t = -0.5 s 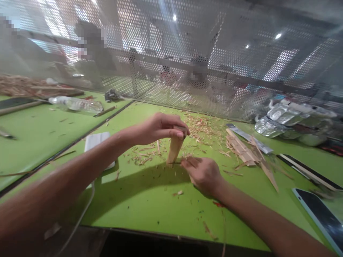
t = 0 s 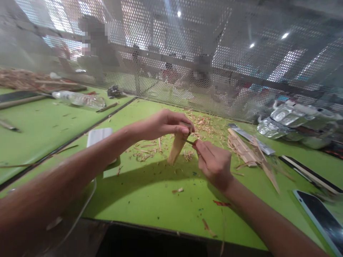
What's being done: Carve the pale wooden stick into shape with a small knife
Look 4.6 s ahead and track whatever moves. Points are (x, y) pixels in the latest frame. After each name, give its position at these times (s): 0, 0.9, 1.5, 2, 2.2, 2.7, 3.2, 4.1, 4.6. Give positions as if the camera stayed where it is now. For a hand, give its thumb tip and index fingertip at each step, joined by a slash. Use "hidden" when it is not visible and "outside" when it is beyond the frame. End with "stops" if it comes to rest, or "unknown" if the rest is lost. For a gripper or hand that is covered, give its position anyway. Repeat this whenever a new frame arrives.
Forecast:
small carving knife: (191, 143) (190, 145) (187, 147) (184, 150) (185, 147) (184, 148) (185, 150) (180, 156) (182, 150)
right hand: (196, 146)/(193, 143) (196, 147)/(192, 143) (191, 149)/(190, 151) (190, 153)/(186, 152) (190, 149)/(188, 149) (189, 151)/(186, 148) (189, 152)/(185, 147) (187, 156)/(182, 154) (187, 151)/(184, 148)

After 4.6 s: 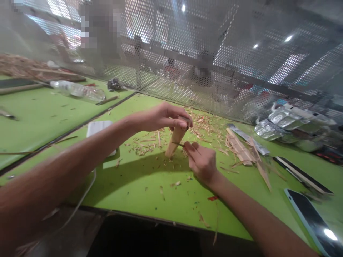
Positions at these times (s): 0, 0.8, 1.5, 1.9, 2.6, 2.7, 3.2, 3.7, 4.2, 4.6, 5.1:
pale wooden stick: (176, 139) (174, 139) (173, 136) (173, 136) (169, 133) (170, 134) (170, 130) (189, 127) (188, 131) (188, 132) (189, 136)
small carving knife: (182, 146) (181, 146) (176, 155) (178, 153) (177, 155) (177, 152) (189, 141) (203, 134) (203, 137) (208, 136) (210, 135)
left hand: (191, 128)/(191, 127) (189, 126)/(191, 126) (184, 123)/(188, 123) (185, 121)/(188, 121) (174, 112)/(178, 114) (177, 114)/(180, 116) (171, 106)/(170, 109) (175, 128)/(175, 118) (180, 126)/(181, 121) (183, 130)/(184, 129) (187, 139)/(175, 144)
right hand: (186, 147)/(184, 144) (187, 148)/(182, 146) (182, 155)/(179, 154) (183, 153)/(178, 152) (179, 155)/(177, 156) (180, 153)/(177, 153) (190, 144)/(186, 144) (204, 138)/(208, 130) (201, 138)/(200, 139) (202, 139)/(201, 138) (203, 138)/(203, 135)

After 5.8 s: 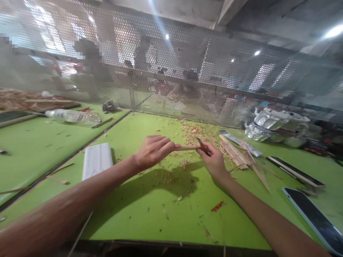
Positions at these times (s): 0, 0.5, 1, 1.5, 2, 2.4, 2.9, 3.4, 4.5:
pale wooden stick: (183, 148) (187, 147) (193, 147) (188, 144) (185, 136) (185, 135) (187, 135) (188, 138) (183, 138)
small carving knife: (203, 146) (207, 142) (211, 144) (207, 139) (193, 150) (188, 150) (189, 149) (190, 148) (186, 142)
left hand: (179, 147)/(174, 151) (177, 147)/(170, 150) (183, 164)/(175, 161) (184, 160)/(178, 158) (190, 155)/(184, 154) (190, 152)/(184, 152) (191, 153)/(180, 158) (190, 155)/(180, 156) (184, 149)/(178, 148)
right hand: (196, 149)/(196, 147) (201, 147)/(201, 143) (207, 146)/(208, 137) (204, 145)/(204, 140) (194, 155)/(185, 147) (197, 156)/(186, 146) (200, 153)/(188, 144) (197, 151)/(187, 146) (196, 143)/(187, 140)

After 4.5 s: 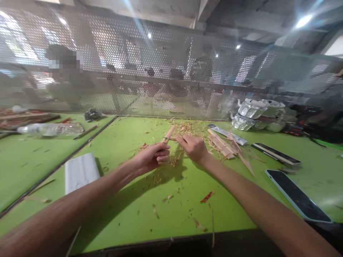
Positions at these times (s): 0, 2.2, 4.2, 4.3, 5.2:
pale wooden stick: (168, 136) (165, 135) (167, 138) (166, 137) (185, 147)
small carving knife: (175, 140) (193, 127) (186, 128) (183, 129) (177, 140)
left hand: (171, 147)/(165, 147) (174, 152)/(165, 149) (175, 154)/(169, 151) (175, 153)/(169, 150) (181, 172)/(180, 162)
right hand: (184, 140)/(176, 138) (187, 129)/(193, 137) (188, 129)/(190, 133) (184, 132)/(185, 137) (195, 128)/(197, 130)

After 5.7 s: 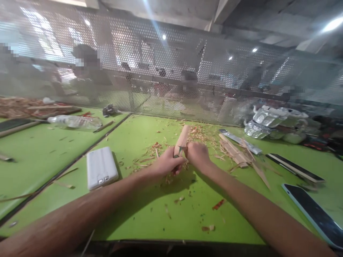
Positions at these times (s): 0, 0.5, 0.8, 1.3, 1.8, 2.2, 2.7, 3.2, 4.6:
pale wooden stick: (182, 142) (197, 149) (184, 142) (185, 151) (186, 155) (188, 155) (185, 152) (185, 149) (194, 149)
small carving knife: (185, 148) (200, 137) (211, 129) (202, 161) (204, 174) (206, 179) (201, 165) (200, 164) (211, 151)
left hand: (186, 161)/(183, 156) (194, 175)/(192, 167) (187, 159)/(181, 155) (187, 156)/(187, 157) (186, 158)/(187, 157) (187, 159)/(185, 158) (188, 152)/(184, 156) (189, 154)/(184, 156) (190, 166)/(187, 165)

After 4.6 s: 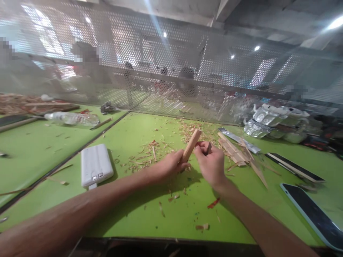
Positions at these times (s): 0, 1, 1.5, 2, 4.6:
pale wooden stick: (190, 147) (189, 145) (189, 147) (188, 146) (179, 144)
small carving knife: (207, 149) (209, 147) (211, 147) (208, 142) (188, 132)
left hand: (187, 164)/(184, 163) (188, 163)/(186, 165) (188, 165)/(185, 166) (186, 164)/(181, 167) (179, 161)/(177, 155)
right hand: (197, 145)/(196, 152) (195, 142)/(193, 144) (196, 143)/(195, 149) (193, 142)/(194, 148) (194, 131)/(197, 136)

